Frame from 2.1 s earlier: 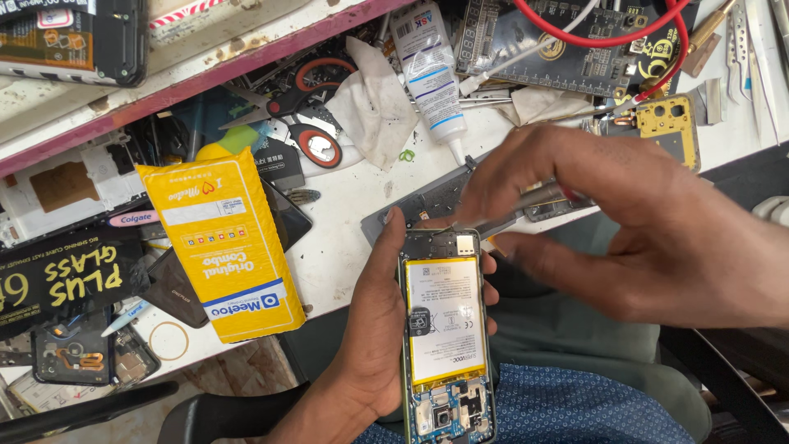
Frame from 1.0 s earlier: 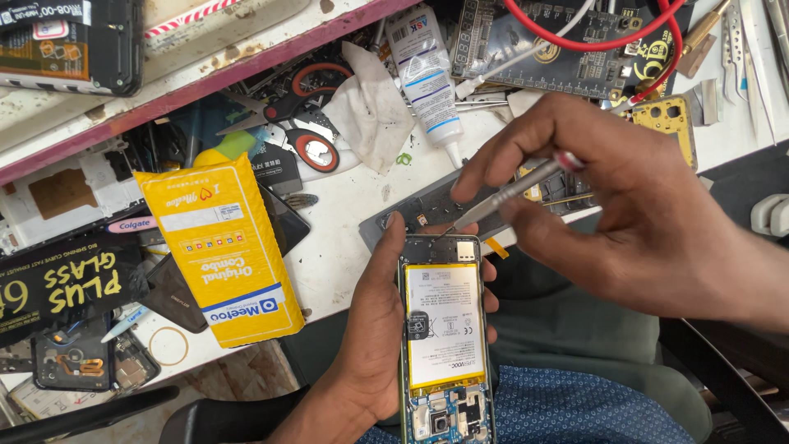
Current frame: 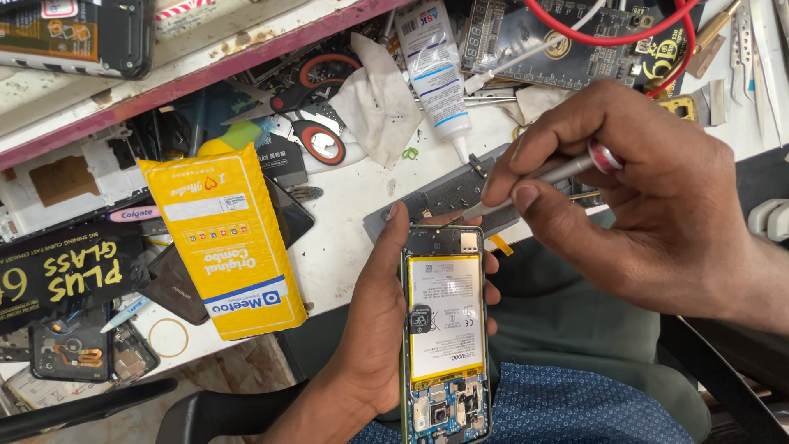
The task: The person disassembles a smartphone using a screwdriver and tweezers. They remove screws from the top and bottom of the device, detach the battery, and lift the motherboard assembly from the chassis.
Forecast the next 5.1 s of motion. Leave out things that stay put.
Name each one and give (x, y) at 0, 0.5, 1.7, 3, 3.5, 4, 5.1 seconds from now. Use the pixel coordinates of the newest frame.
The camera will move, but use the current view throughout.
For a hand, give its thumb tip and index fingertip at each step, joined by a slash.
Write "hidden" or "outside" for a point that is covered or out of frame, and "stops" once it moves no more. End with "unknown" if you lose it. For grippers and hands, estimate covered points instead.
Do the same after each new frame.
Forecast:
silver screwdriver with red cap: (542, 180) (542, 182) (520, 166) (524, 221) (528, 216) (525, 217) (522, 213)
left hand: (392, 208)/(477, 223) (389, 206)/(476, 216) (377, 208)/(459, 186) (380, 210)/(464, 233) (380, 210)/(460, 232) (379, 211)/(466, 238) (379, 208)/(466, 236)
right hand: (527, 194)/(526, 161) (524, 198)/(520, 168) (514, 190)/(511, 151) (511, 243)/(507, 214) (517, 236)/(513, 205) (511, 241)/(505, 209) (503, 236)/(517, 190)

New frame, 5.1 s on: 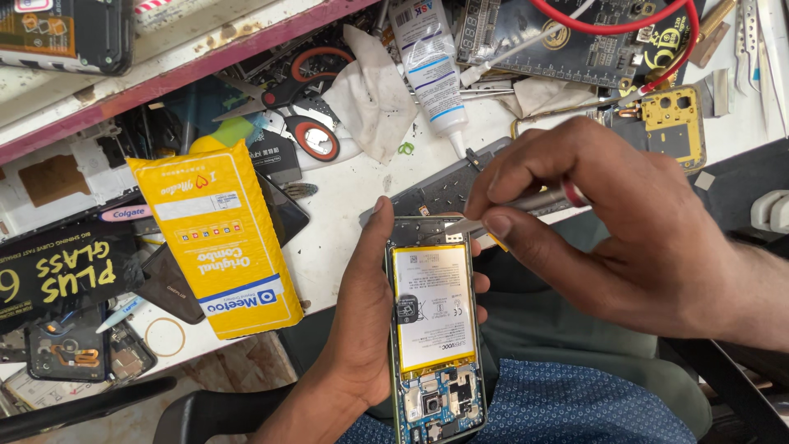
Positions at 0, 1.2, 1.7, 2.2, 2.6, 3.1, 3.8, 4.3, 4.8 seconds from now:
opened green smartphone with exposed battery: (435, 326) (437, 326) (439, 327) (442, 334) (438, 333) (441, 336) (434, 337) (440, 339) (443, 341)
left hand: (374, 202)/(464, 229) (376, 205)/(469, 231) (377, 208)/(477, 230) (379, 214)/(478, 237) (373, 208)/(473, 234) (381, 209)/(472, 224) (362, 210)/(472, 239) (371, 206)/(487, 235) (380, 202)/(496, 239)
right hand: (501, 230)/(515, 183) (509, 214)/(526, 176) (506, 218)/(523, 184) (492, 236)/(520, 197) (490, 236)/(513, 180) (508, 250)/(527, 234) (498, 229)/(515, 194) (500, 236)/(498, 185) (532, 220)/(504, 182)

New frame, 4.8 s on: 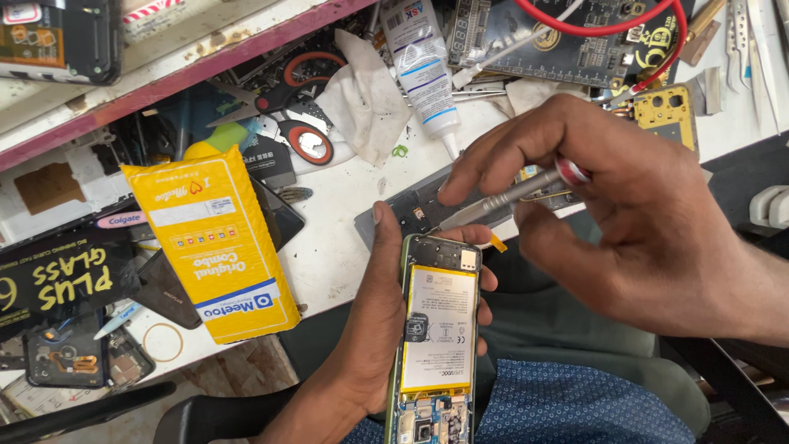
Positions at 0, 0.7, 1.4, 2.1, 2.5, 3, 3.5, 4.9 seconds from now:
opened green smartphone with exposed battery: (438, 343) (439, 342) (441, 341) (437, 338) (434, 340) (438, 343) (438, 344) (453, 346)
silver screwdriver with red cap: (505, 197) (529, 189) (509, 211) (501, 205) (487, 224) (493, 219) (495, 218) (500, 245)
left hand: (373, 205)/(490, 239) (374, 207)/(487, 239) (373, 211)/(479, 236) (369, 204)/(479, 244) (374, 205)/(479, 248) (377, 208)/(480, 249) (377, 209)/(482, 252) (390, 218)/(495, 260)
right hand: (522, 220)/(493, 184) (519, 199)/(516, 171) (488, 238)/(496, 198) (470, 226)/(482, 173) (495, 258)/(473, 216) (503, 244)/(469, 206) (499, 246)/(467, 205) (467, 261)/(452, 230)

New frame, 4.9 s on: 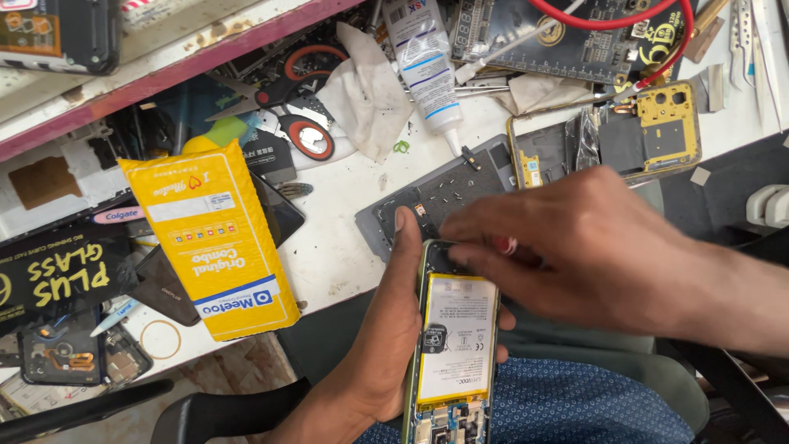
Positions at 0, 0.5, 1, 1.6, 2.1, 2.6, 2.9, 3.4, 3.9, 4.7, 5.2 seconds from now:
opened green smartphone with exposed battery: (456, 347) (458, 353) (465, 363) (457, 354) (458, 359) (463, 357) (463, 363) (455, 349) (425, 306) (435, 277) (426, 282)
silver screwdriver with red cap: (505, 245) (499, 271) (506, 285) (495, 256) (489, 268) (493, 267) (500, 286) (507, 231) (510, 278) (609, 247) (593, 246)
left hand: (393, 217)/(498, 260) (427, 246)/(492, 273) (423, 244)/(506, 301) (414, 235)/(498, 280) (432, 244)/(499, 286) (428, 241)/(500, 304) (429, 246)/(503, 307) (396, 223)/(502, 262) (318, 201)/(403, 163) (316, 208)/(383, 196) (312, 208)/(382, 192)
right hand: (471, 261)/(456, 229) (478, 285)/(481, 262) (487, 272)/(498, 264) (473, 276)/(463, 252) (473, 281)/(479, 261) (480, 280)/(473, 254) (478, 276)/(474, 253) (471, 256)/(463, 233) (450, 314)/(459, 314) (484, 309)/(424, 269) (478, 303)/(410, 267)

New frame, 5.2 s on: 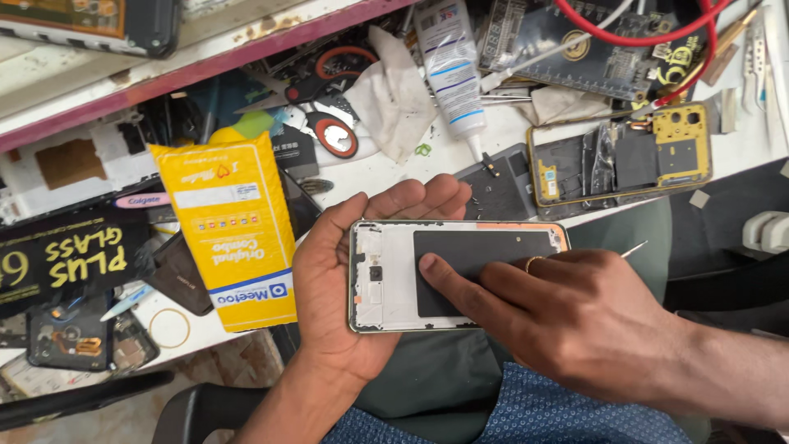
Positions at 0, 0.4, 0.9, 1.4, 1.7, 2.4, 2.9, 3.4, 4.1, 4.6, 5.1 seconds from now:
opened green smartphone with exposed battery: (456, 276) (500, 203) (465, 270) (505, 191) (516, 187) (581, 215) (491, 230) (542, 165) (557, 145) (551, 156) (556, 151)
silver screwdriver with red cap: (626, 254) (603, 225) (631, 256) (602, 201) (599, 184) (734, 301) (592, 248) (655, 177) (676, 165) (666, 175) (673, 171)
tiny screw: hidden hidden hidden (389, 248) (395, 254) (391, 244) (407, 239) (422, 234) hidden hidden hidden
left hand: (352, 195)/(422, 184) (362, 185)/(431, 170) (368, 188)/(435, 185) (369, 177)/(430, 181) (376, 185)/(445, 179) (376, 178)/(446, 169) (383, 191)/(444, 180) (393, 165)/(464, 162) (422, 193)/(458, 200) (429, 149)/(482, 172) (431, 118)/(521, 145)
right hand: (503, 303)/(441, 261) (545, 264)/(495, 183) (502, 298)/(447, 250) (538, 257)/(502, 201) (541, 249)/(507, 205) (568, 280)/(538, 193) (556, 284)/(511, 211) (571, 234)/(537, 173) (579, 227)/(548, 161) (575, 233)/(542, 167) (575, 231)/(541, 164)

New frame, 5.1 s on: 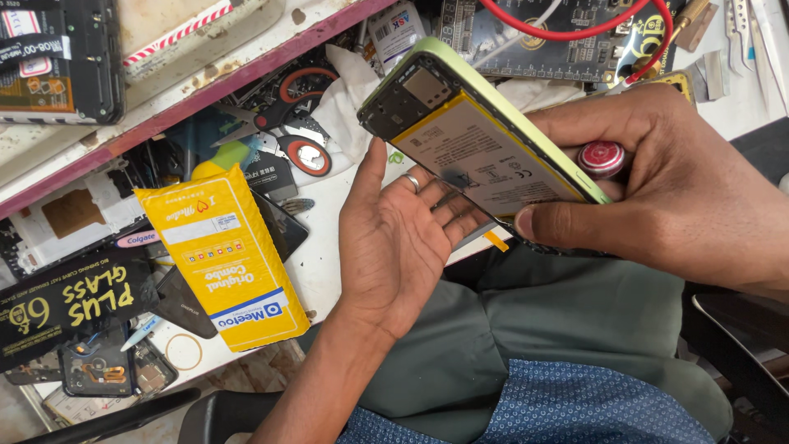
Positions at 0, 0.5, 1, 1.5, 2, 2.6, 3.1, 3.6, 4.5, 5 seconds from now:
opened green smartphone with exposed battery: (487, 154) (504, 178) (495, 201) (474, 297) (468, 301) (476, 309) (471, 307) (473, 307) (483, 320) (478, 315)
silver screwdriver with red cap: (602, 159) (590, 163) (598, 203) (577, 159) (576, 163) (575, 168) (554, 176) (561, 179) (572, 185) (582, 192)
left hand: (367, 139)/(467, 148) (344, 151)/(445, 143) (384, 155)/(433, 162) (451, 200)/(467, 243) (448, 208)/(477, 234) (474, 214)/(474, 273) (472, 216)/(477, 268) (472, 216)/(483, 255) (493, 213)/(474, 276) (496, 216)/(480, 264)
right hand: (517, 231)/(477, 168) (528, 238)/(484, 192) (523, 194)/(495, 217) (501, 227)/(474, 154) (499, 238)/(456, 169) (507, 245)/(489, 206) (504, 238)/(493, 200) (509, 237)/(492, 181) (508, 230)/(495, 223) (512, 232)/(510, 231)

